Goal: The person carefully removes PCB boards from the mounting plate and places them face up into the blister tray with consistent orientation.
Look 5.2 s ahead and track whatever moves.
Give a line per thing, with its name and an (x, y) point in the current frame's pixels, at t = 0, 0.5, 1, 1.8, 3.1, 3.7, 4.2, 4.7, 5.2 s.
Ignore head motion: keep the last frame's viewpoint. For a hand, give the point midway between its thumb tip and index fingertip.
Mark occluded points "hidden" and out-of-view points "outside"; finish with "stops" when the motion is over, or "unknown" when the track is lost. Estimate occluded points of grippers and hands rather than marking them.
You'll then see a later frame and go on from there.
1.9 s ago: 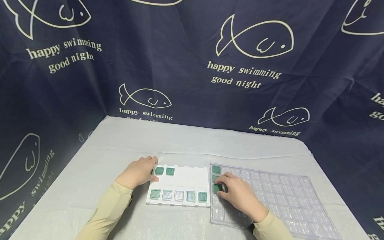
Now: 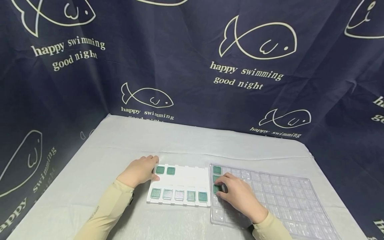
right hand: (219, 191) (219, 191) (219, 190) (219, 188) (211, 181) (202, 176) (194, 174) (185, 171) (177, 170)

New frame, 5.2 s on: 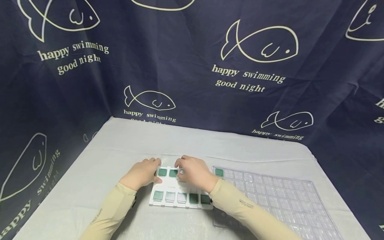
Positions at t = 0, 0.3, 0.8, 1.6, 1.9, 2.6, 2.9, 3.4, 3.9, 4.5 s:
green square PCB board: (173, 173) (173, 173) (174, 172) (173, 172) (173, 173) (176, 175) (178, 175) (182, 179) (185, 181) (186, 181)
right hand: (180, 172) (175, 174) (175, 173) (175, 174) (176, 174) (178, 176) (180, 177) (184, 180) (187, 182) (189, 182)

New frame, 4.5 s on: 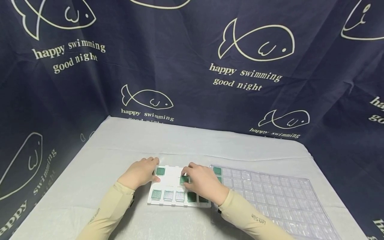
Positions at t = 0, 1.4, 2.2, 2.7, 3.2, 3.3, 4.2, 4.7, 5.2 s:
green square PCB board: (184, 180) (189, 184) (192, 187) (193, 188) (194, 188) (194, 187) (202, 175) stops
right hand: (187, 181) (192, 186) (195, 190) (196, 190) (197, 190) (196, 188) (204, 178) stops

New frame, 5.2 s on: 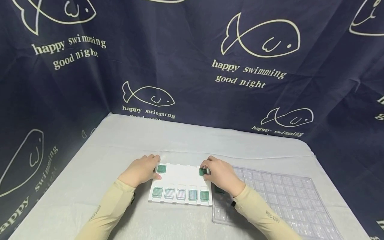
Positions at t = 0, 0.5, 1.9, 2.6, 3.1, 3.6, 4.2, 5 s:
right hand: (206, 175) (207, 175) (217, 184) (221, 187) (222, 188) (222, 187) (222, 188) (209, 174)

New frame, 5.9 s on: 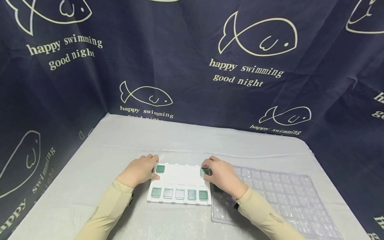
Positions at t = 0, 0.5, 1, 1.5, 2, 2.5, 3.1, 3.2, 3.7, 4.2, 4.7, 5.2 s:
green square PCB board: (205, 171) (209, 176) (213, 185) (219, 195) (219, 198) (219, 200) (219, 200) (219, 200) hidden hidden hidden hidden
right hand: (207, 174) (212, 179) (216, 188) (221, 198) (222, 202) (222, 203) (222, 203) (221, 203) (215, 194) (206, 196) stops

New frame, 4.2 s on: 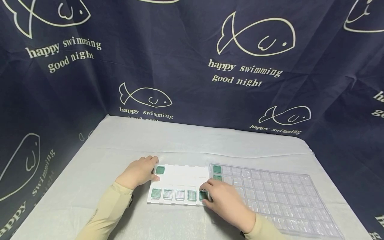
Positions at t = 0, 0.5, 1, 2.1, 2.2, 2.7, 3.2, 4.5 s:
green square PCB board: (203, 195) (204, 196) (203, 194) (214, 181) (216, 180) (221, 175) (226, 171) (227, 170)
right hand: (205, 197) (206, 198) (206, 196) (215, 184) (217, 182) (223, 177) (228, 173) (230, 172)

